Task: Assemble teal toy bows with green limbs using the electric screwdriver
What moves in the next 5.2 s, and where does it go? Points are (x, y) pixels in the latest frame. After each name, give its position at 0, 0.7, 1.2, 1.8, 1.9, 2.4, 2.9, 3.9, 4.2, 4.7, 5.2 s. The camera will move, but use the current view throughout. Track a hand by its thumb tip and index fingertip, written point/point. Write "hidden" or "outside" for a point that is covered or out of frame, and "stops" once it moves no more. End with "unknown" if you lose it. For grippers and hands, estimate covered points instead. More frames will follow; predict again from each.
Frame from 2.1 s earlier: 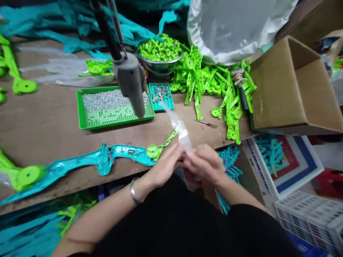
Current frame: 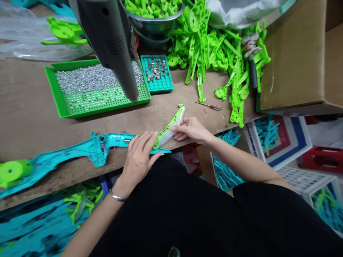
green limb cover with round hub: hidden hidden hidden hidden hidden hidden (187, 105) (170, 124) (172, 123) (174, 120) (175, 121)
left hand: (161, 152)/(158, 133) (159, 149)/(163, 137) (158, 148)/(167, 137) (159, 150)/(166, 138) (159, 151)/(166, 140) (151, 153)/(163, 148) (151, 168)/(156, 171) (164, 138)/(162, 128) (166, 140)/(167, 126) (164, 142)/(171, 126) (167, 145)/(172, 126)
right hand: (168, 128)/(175, 128) (178, 104)/(185, 112) (215, 91)/(214, 89) (238, 74)/(234, 73) (230, 75)/(227, 71) (206, 78)/(210, 69) (220, 114)/(218, 110) (180, 105)/(184, 104) (180, 107)/(183, 105) (179, 107)/(184, 105) (179, 105)/(179, 103)

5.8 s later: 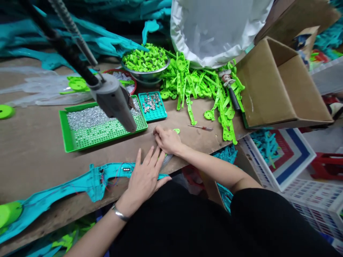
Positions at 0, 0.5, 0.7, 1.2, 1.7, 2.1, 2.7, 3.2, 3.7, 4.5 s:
clear plastic blade insert: (167, 159) (167, 159) (167, 159) (167, 159) (161, 173) (155, 159) (153, 152) (155, 152) (157, 153) (149, 150)
green limb cover with round hub: (176, 131) (159, 161) (155, 160) (149, 159) (154, 174) (149, 159) (145, 150) (147, 149) (152, 153) (144, 151)
teal bow body with wiring and green limbs: (96, 181) (96, 181) (96, 181) (96, 181) (76, 194) (64, 193) (48, 188) (55, 185) (80, 176) (79, 173)
grey electric screwdriver: (115, 100) (115, 100) (115, 100) (115, 100) (115, 100) (115, 100) (115, 100) (115, 100) (115, 100) (106, 89)
left hand: (170, 174)/(166, 150) (156, 181)/(156, 176) (151, 180)/(150, 175) (147, 187)/(143, 168) (134, 194)/(144, 184) (132, 184)/(135, 171) (123, 173)/(126, 160) (126, 175)/(131, 164) (135, 175)/(144, 164) (135, 171)/(139, 159)
right hand: (156, 135)/(154, 132) (156, 135)/(154, 132) (153, 134)/(152, 132) (157, 141)/(154, 141) (168, 152)/(165, 148) (182, 143)/(176, 139) (185, 142)/(179, 136) (185, 142)/(179, 136) (175, 136)/(175, 131) (103, 108)/(104, 91)

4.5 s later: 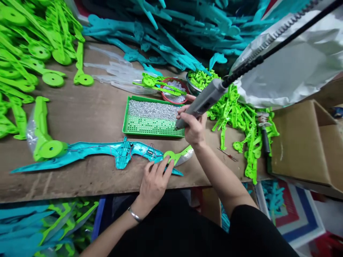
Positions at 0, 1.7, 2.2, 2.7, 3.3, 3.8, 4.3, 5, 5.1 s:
grey electric screwdriver: (203, 102) hidden (199, 156) (203, 110) (213, 109) (233, 139) (217, 139) (210, 109) (209, 109)
left hand: (165, 170)/(173, 160) (170, 168)/(171, 160) (167, 169)/(172, 160) (170, 168)/(175, 158) stops

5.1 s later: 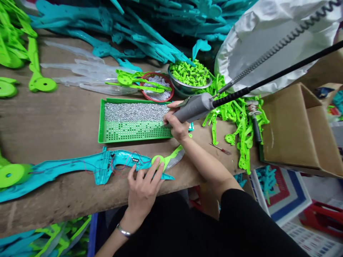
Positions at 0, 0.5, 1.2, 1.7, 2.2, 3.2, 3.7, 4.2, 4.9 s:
teal bow body with wiring and green limbs: (103, 166) (103, 166) (103, 166) (103, 166) (103, 166) (118, 192) stops
grey electric screwdriver: (192, 109) (224, 108) (232, 123) (230, 126) (197, 123) (191, 122) stops
left hand: (161, 175)/(163, 163) (161, 175)/(163, 163) (161, 175)/(164, 164) (164, 178)/(166, 166) (113, 182)/(108, 166) (150, 167)/(152, 166) (155, 167)/(154, 168) (157, 168)/(156, 168) (158, 165)/(158, 166)
right hand: (166, 113)/(169, 107) (182, 113)/(186, 104) (200, 124)/(202, 122) (197, 134)/(198, 116) (169, 135)/(180, 115) (152, 165)/(153, 165) (158, 167)/(159, 168) (164, 172)/(161, 171) (162, 171)/(161, 171)

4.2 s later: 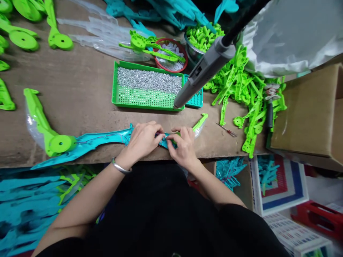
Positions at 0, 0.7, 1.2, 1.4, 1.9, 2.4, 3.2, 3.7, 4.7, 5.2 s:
teal bow shell half: hidden hidden hidden hidden hidden hidden (103, 14) (34, 125) (137, 140) (135, 135)
small green plastic catch: hidden hidden hidden hidden hidden hidden hidden hidden (200, 97) (196, 125)
left hand: (163, 134)/(163, 135) (164, 133)/(164, 134) (167, 133)/(169, 130) (154, 116)/(154, 118) (166, 43)/(166, 37) (155, 34)/(151, 27) outside (15, 117)/(19, 106) (136, 126)/(134, 119) (132, 124)/(128, 116)
right hand: (169, 139)/(167, 139) (167, 139)/(167, 140) (171, 138)/(172, 141) (177, 137)/(178, 138) (212, 29)/(204, 28) (194, 12)/outside (232, 37)/(225, 25) (211, 48)/(205, 38) (199, 100)/(201, 97) (199, 126)/(194, 125)

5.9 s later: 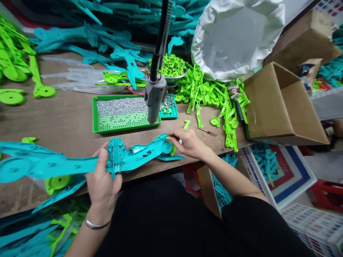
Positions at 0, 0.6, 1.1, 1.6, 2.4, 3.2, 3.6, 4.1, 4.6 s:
teal bow shell half: (116, 156) (118, 153) (117, 155) (131, 156) (124, 161) (127, 164) (128, 167) (54, 141) (87, 126)
small green plastic catch: hidden hidden (165, 109) (143, 117) (63, 146) (67, 146) (63, 144) (125, 122) (138, 116)
left hand: (107, 146)/(109, 141) (107, 144)/(112, 141) (109, 145)/(111, 142) (121, 148)/(112, 140) (131, 153)/(131, 148) (137, 159)/(140, 152) (135, 161)/(135, 152) (39, 128)/(42, 130) (77, 112)/(80, 119)
right hand: (168, 138)/(166, 139) (167, 139)/(165, 139) (166, 112)/(162, 111) (152, 129)/(148, 127) (67, 144)/(62, 146) (72, 142)/(67, 146) (70, 141)/(60, 144) (138, 128)/(119, 123) (156, 141)/(152, 141)

